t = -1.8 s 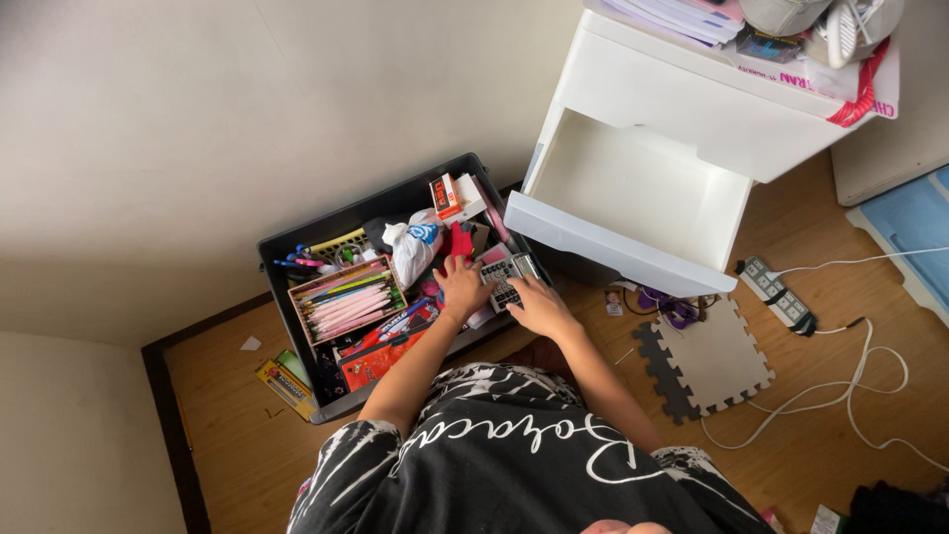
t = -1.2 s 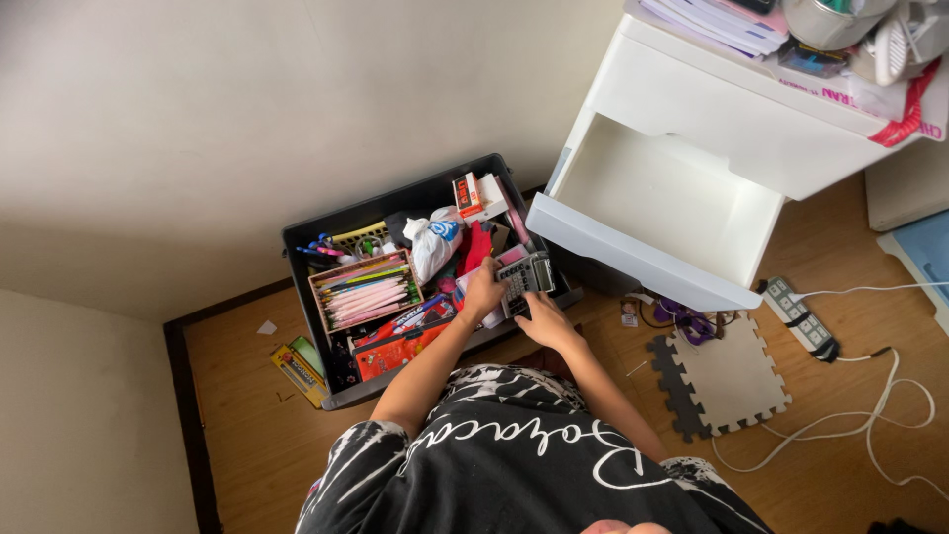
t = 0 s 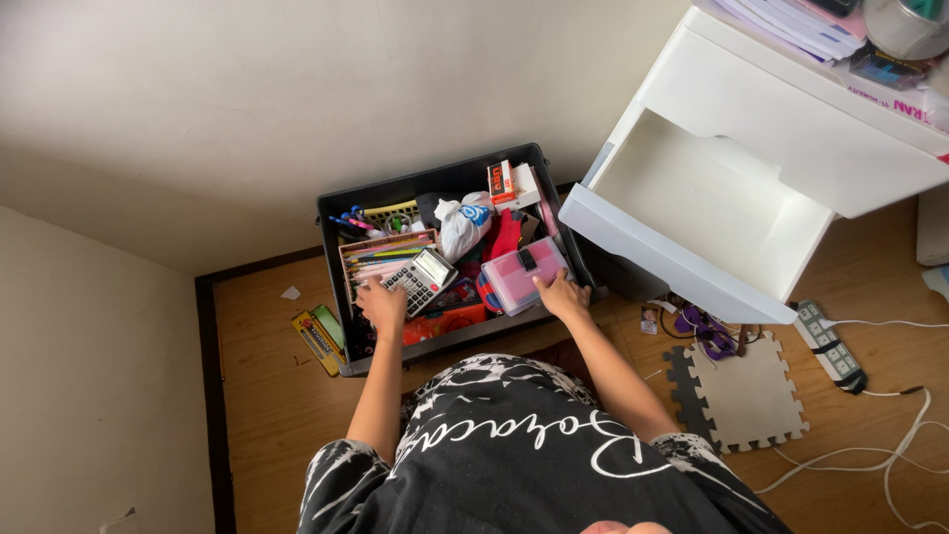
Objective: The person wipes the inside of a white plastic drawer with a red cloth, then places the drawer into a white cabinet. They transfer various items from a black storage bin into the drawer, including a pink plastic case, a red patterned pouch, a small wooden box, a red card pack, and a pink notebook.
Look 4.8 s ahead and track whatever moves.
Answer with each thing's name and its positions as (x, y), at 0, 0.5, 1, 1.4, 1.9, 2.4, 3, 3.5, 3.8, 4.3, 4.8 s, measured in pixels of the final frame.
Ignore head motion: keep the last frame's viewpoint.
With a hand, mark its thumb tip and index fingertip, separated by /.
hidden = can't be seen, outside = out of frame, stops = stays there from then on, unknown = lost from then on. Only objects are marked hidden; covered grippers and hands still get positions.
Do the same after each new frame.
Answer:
pink plastic case with black clasp: (526, 274) (531, 273) (536, 266) (531, 244) (556, 234) (747, 219) (782, 232) (786, 234) (770, 230) (758, 226) (742, 222)
red and blue patterned pencil case: (486, 292) (486, 292) (486, 292) (486, 292) (493, 284) (533, 275) (522, 268) (520, 255) (514, 249) (499, 231) (523, 216)
left hand: (397, 286)/(378, 278) (503, 269)/(488, 262) (513, 269)/(500, 266) (493, 262)/(505, 266) (482, 253)/(489, 264) (506, 278)/(495, 271) (498, 267)/(486, 256) (486, 253)/(480, 243) (467, 244)/(466, 238) (425, 223)/(433, 213) (447, 212)/(456, 195)
right hand: (535, 279)/(565, 268) (532, 277)/(564, 263) (525, 271)/(560, 257) (527, 265)/(550, 236) (571, 260)/(576, 234) (758, 253)/(767, 240) (782, 257)/(793, 237) (768, 266)/(784, 248) (749, 260)/(781, 238) (715, 275)/(771, 222) (718, 269)/(753, 230)

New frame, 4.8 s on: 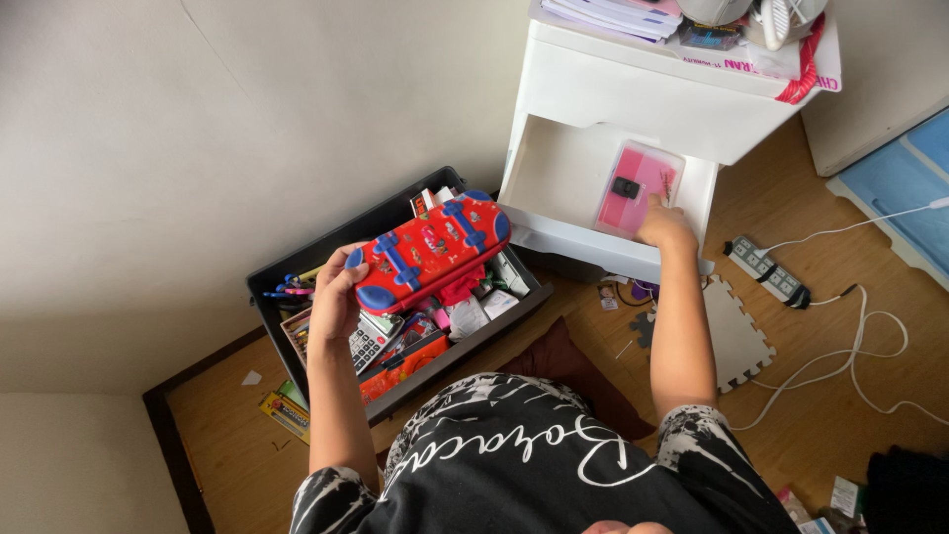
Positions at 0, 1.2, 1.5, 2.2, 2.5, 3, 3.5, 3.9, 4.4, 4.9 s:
red and blue patterned pencil case: (429, 251) (549, 170) (551, 165) (555, 167) (559, 172) (560, 169) (561, 169) (554, 160) (535, 151) (532, 156)
left hand: (362, 266)/(367, 247) (534, 189)/(516, 169) (533, 204)/(516, 186) (536, 210)/(519, 199) (544, 213)/(523, 195) (557, 212)/(536, 185) (556, 208)/(544, 211) (553, 207)/(541, 204) (522, 201)/(506, 168) (516, 199)/(504, 178)
right hand: (636, 236)/(655, 192) (568, 176)/(578, 157) (569, 174)/(582, 153) (576, 180)/(586, 166) (582, 186)/(587, 171) (582, 176)/(589, 165) (579, 198)/(591, 178) (555, 197)/(578, 182) (513, 184)/(547, 147) (519, 194)/(549, 144)

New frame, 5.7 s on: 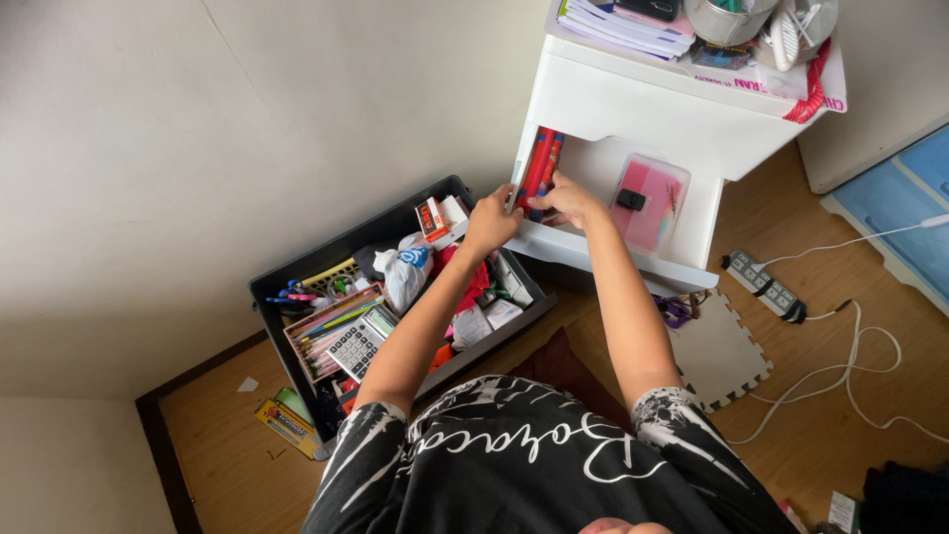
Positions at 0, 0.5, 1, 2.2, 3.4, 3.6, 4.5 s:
red and black cloth: (461, 274) (461, 274) (461, 274) (345, 356) (289, 360) (292, 364) (308, 370)
small beige box: hidden hidden hidden (444, 276) (443, 281) (455, 282) (433, 299)
left hand: (520, 209)/(513, 186) (458, 234)/(453, 222) (464, 317)/(470, 300) (342, 345)/(335, 333) (343, 377)/(334, 363) (346, 371)/(334, 356) (354, 365)/(342, 350)
right hand: (529, 202)/(536, 171) (528, 204)/(547, 188) (500, 255)/(491, 245) (451, 287)/(455, 284) (438, 286)/(451, 274) (461, 288)/(474, 274) (452, 288)/(447, 280)

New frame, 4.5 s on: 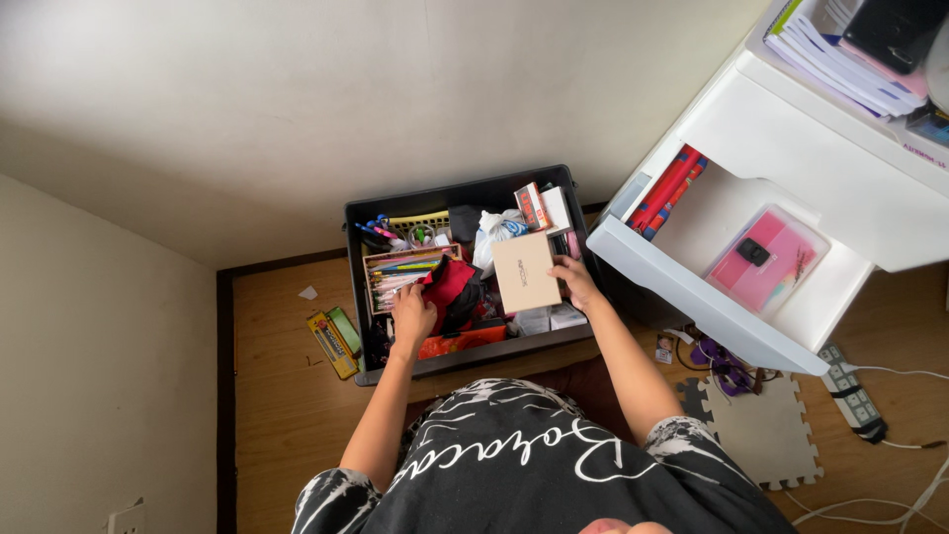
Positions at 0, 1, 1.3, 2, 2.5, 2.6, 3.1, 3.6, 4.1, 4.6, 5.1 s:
red and black cloth: (451, 294) (426, 289) (428, 288) (430, 286) (428, 275) (419, 259) (384, 204) (322, 203) (261, 300) (270, 344) (299, 313)
small beige box: (525, 271) (458, 204) (448, 212) stops
red and white UNO card packs: (540, 208) (540, 208) (540, 208) (534, 200) (536, 196) (535, 196) (539, 197) (464, 242) (393, 306) (391, 309) (402, 306)
left hand: (429, 304)/(422, 286) (405, 304)/(393, 286) (405, 306)/(394, 286) (402, 313)/(393, 293) (406, 295)/(398, 275) (400, 276)/(392, 255) (392, 224)/(387, 198) (342, 215)/(331, 198) (256, 305)/(254, 298) (243, 346)/(243, 344) (275, 309)/(275, 308)
right hand: (547, 268)/(543, 258) (453, 209)/(463, 219) (491, 220)/(492, 230) (532, 204)/(565, 219) (526, 204)/(561, 211) (526, 202)/(561, 207) (542, 201)/(562, 207) (485, 243)/(486, 232) (416, 301)/(419, 283) (414, 307)/(427, 290) (490, 288)/(486, 269)

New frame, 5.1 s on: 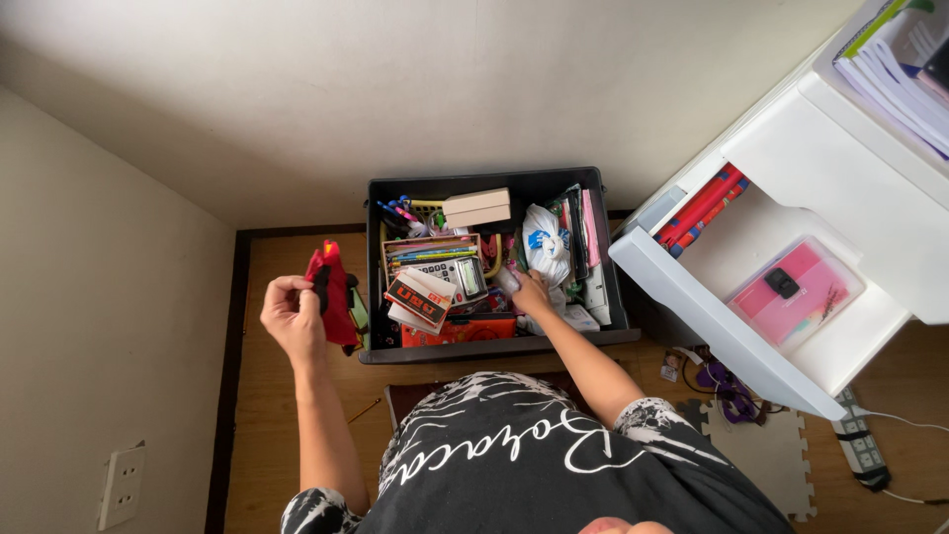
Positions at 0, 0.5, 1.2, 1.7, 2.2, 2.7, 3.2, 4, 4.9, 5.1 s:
red and black cloth: (332, 297) (447, 266) (536, 249) (641, 173) (902, 50) (941, 76) outside stops
left hand: (306, 287)/(307, 286) (437, 263)/(438, 261) (558, 282)/(565, 277) (556, 260)/(568, 255) (555, 260)/(567, 257) (520, 260)/(526, 255) (509, 282)/(516, 269) (473, 293)/(477, 281) stops
right hand: (515, 290)/(513, 270) (526, 261)/(524, 266) (559, 254)/(559, 257) (704, 170)/(705, 153) outside (890, 101)/outside (578, 220)/(581, 193) (535, 296)/(536, 287) (518, 268)/(522, 248) (516, 271)/(514, 249)

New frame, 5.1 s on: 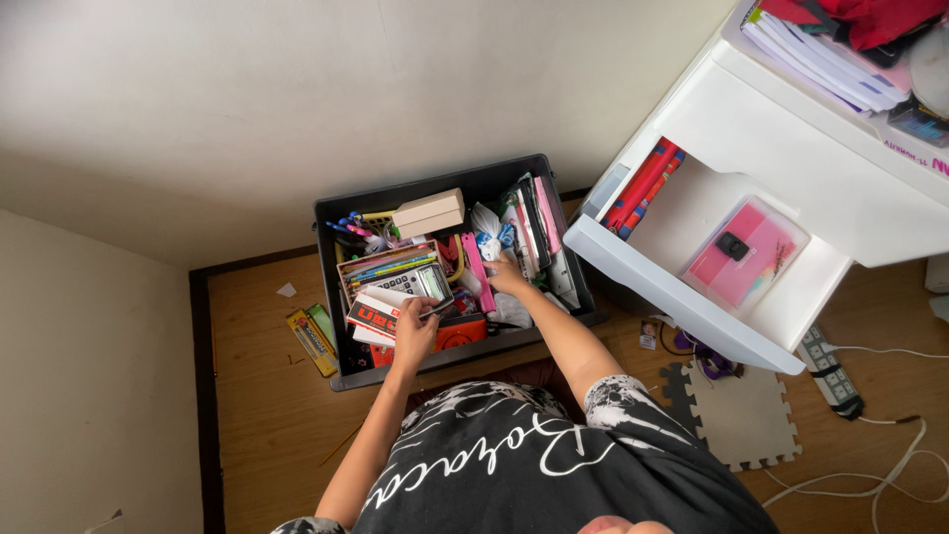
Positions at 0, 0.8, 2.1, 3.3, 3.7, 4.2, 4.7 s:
bundle of flash card packs and notebooks: (528, 224) (522, 223) (517, 216) (528, 274) (519, 268) (519, 280) (513, 290)
left hand: (434, 315)/(436, 302) (430, 318)/(432, 304) (414, 323)/(415, 311) (514, 274)/(505, 273) (523, 263)/(514, 258) (495, 268)/(496, 261) (488, 281)/(492, 273)
right hand: (480, 278)/(474, 256) (514, 266)/(540, 252) (520, 247)/(523, 235) (531, 271)/(534, 269) (509, 291)/(513, 285) (504, 289)/(505, 281) (524, 275)/(515, 244)

